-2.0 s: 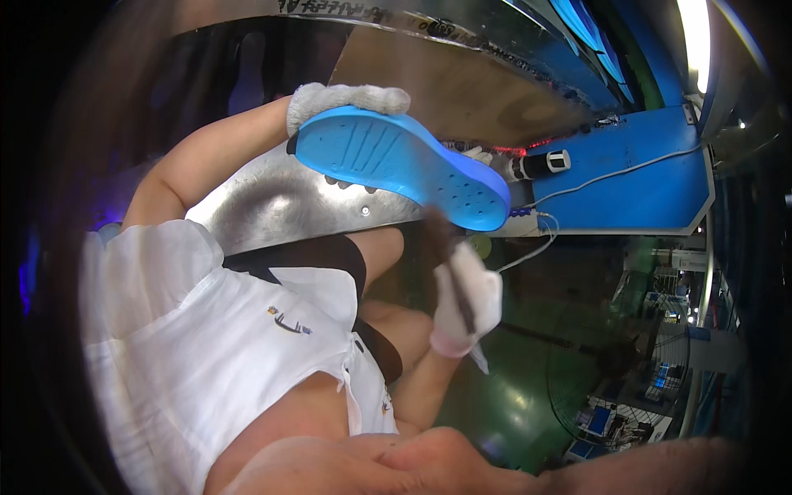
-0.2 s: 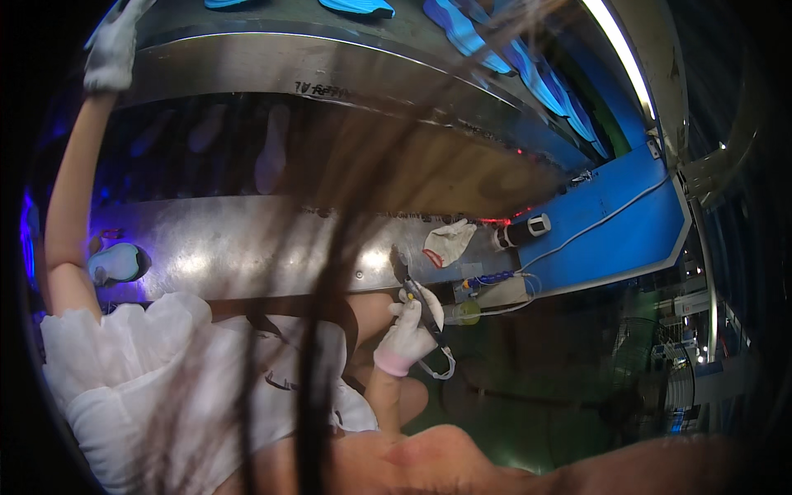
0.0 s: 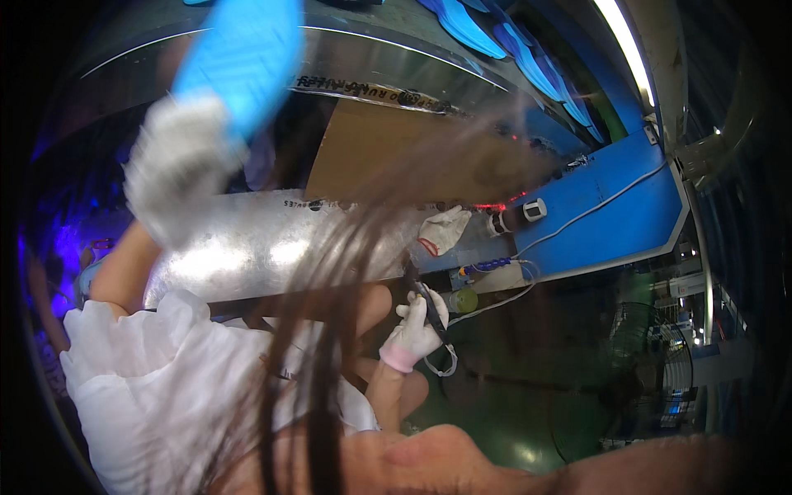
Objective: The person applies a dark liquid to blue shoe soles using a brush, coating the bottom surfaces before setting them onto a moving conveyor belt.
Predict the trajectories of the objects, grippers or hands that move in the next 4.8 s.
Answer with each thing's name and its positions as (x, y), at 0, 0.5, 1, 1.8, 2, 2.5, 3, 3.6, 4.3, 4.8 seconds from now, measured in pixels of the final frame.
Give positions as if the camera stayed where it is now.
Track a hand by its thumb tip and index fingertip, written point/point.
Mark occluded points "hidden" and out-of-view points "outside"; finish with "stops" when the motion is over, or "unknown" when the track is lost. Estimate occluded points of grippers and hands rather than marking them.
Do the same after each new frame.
black brush with feed tube: (428, 304) (431, 294) (403, 273) (407, 275) (396, 287) (360, 303) (360, 306) (372, 315) (389, 319) (412, 316)
blue shoe sole: (247, 37) (360, 242) (373, 240) (401, 246) (398, 239) (402, 228) (409, 261) (402, 270) (400, 248) (405, 236)
left hand: (209, 153)/(219, 134) (333, 232)/(336, 227) (350, 223)/(383, 253) (354, 230)/(397, 259) (349, 224)/(394, 246) (349, 208)/(404, 228) (387, 212)/(397, 249) (384, 240)/(405, 240) (372, 224)/(399, 213) (379, 195)/(398, 214)
right hand: (420, 300)/(429, 290) (441, 305)/(439, 301) (412, 274)/(411, 274) (393, 273)/(405, 267) (385, 282)/(397, 274) (363, 290)/(375, 285) (360, 305)/(362, 292) (367, 310)/(372, 295) (385, 313)/(391, 295) (405, 312)/(414, 298)

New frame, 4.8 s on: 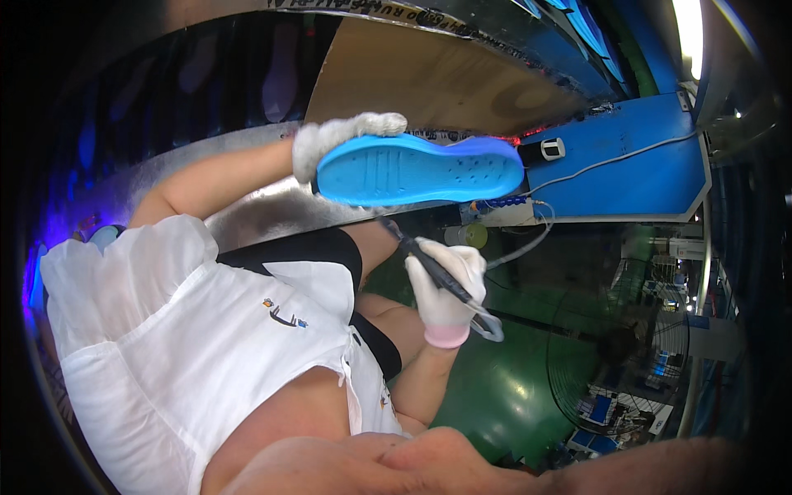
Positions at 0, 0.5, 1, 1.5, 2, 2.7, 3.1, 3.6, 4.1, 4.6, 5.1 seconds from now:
black brush with feed tube: (428, 265) (461, 273) (430, 250) (445, 264) (438, 242) (373, 217) (440, 215) (360, 240) (369, 242) (391, 239) (403, 249)
blue shoe sole: (418, 171) (374, 93) hidden hidden hidden hidden hidden hidden hidden hidden hidden
blue shoe sole: hidden hidden hidden hidden (361, 156) (372, 173) (405, 188) (411, 165) (412, 165) (416, 204) (412, 206)
left hand: (390, 126)/(411, 147) (304, 74)/(377, 110) unknown
right hand: (419, 259)/(431, 246) (444, 279)/(465, 267) (420, 254)/(437, 239) (426, 246)/(435, 233) (440, 252)/(444, 246) (365, 200)/(372, 195) (408, 204)/(420, 196) (366, 227)/(380, 217) (369, 229)/(379, 221) (371, 245)/(378, 229) (386, 253)/(393, 238)

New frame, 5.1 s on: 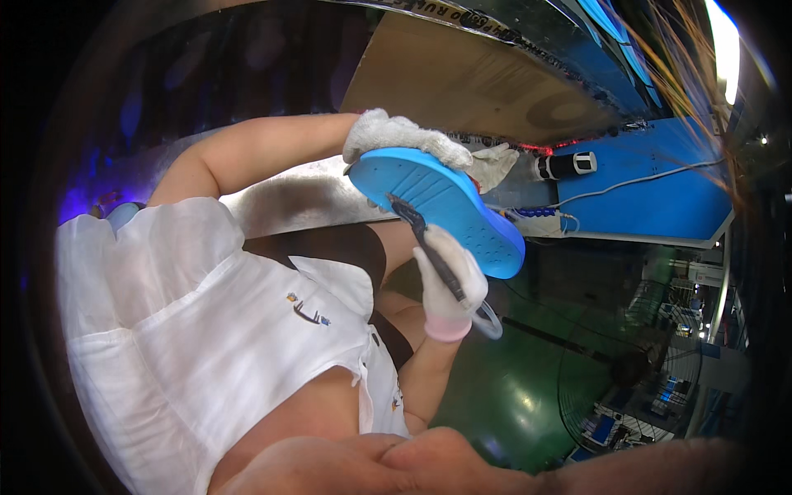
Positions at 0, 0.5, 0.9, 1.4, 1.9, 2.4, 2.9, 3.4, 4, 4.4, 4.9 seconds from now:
black brush with feed tube: (429, 250) (440, 264) (441, 276) (478, 284) (464, 249) (441, 231) (434, 232) (425, 228) (476, 248) (442, 178) (445, 212)
blue shoe sole: (439, 207) (438, 189) (435, 168) (425, 138) outside hidden hidden hidden hidden hidden hidden
blue shoe sole: hidden hidden hidden hidden hidden hidden hidden hidden (411, 118) (397, 170) (415, 182)
left hand: (454, 142)/(459, 173) (432, 125)/(449, 139) (421, 112)/(446, 120) (396, 64)/(429, 88) unknown
right hand: (411, 252)/(420, 238) (427, 257)/(435, 241) (431, 265)/(441, 248) (461, 255)/(478, 245) (444, 253)/(464, 241) (430, 240)/(445, 221) (424, 238)/(436, 220) (413, 231)/(426, 216) (477, 249)/(478, 242) (441, 176)/(441, 179) (420, 200)/(432, 196)

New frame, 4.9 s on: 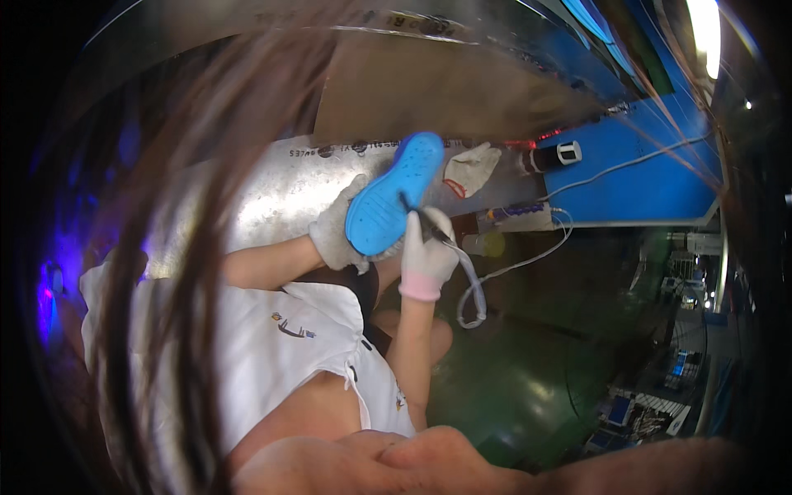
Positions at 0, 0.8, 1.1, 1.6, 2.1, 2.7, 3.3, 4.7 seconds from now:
black brush with feed tube: (427, 223) (370, 245) (379, 245) (368, 260) (383, 272) (404, 282) (400, 263) (445, 263)
blue shoe sole: (395, 194) (400, 165) (407, 161) (421, 216) (419, 204) (414, 192) (435, 185) hidden
left hand: (364, 185)/(395, 196) (351, 152)/(408, 167) (365, 137)/(419, 180) (401, 155)/(420, 181) (402, 155)/(426, 166) (390, 141)/(421, 136) (392, 164)/(429, 133) unknown
right hand: (401, 214)/(413, 208) (367, 239)/(379, 228) (375, 238)/(386, 229) (362, 264)/(366, 248) (382, 270)/(382, 254) (408, 270)/(408, 254) (385, 268)/(392, 254) (424, 259)/(437, 240)

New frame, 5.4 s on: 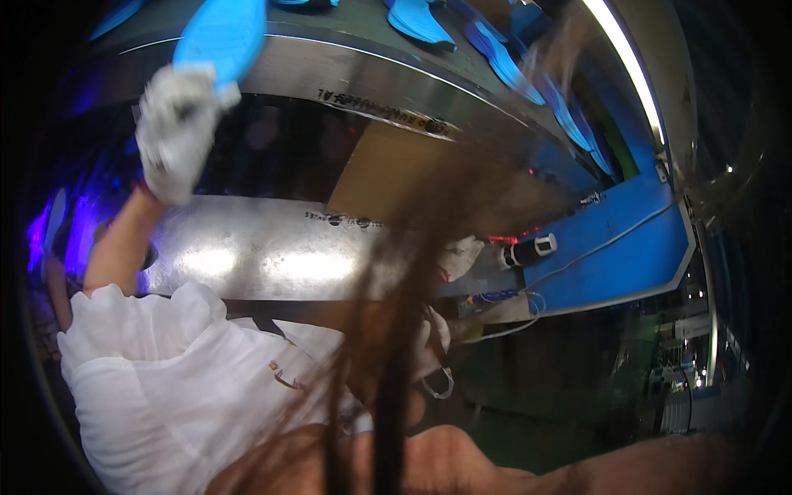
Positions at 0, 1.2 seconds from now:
black brush with feed tube: (433, 334) (418, 288)
blue shoe sole: (225, 27) (398, 275)
left hand: (232, 99)/(230, 91) (360, 253)/(386, 291)
right hand: (423, 322)/(430, 312) (402, 284)/(412, 281)

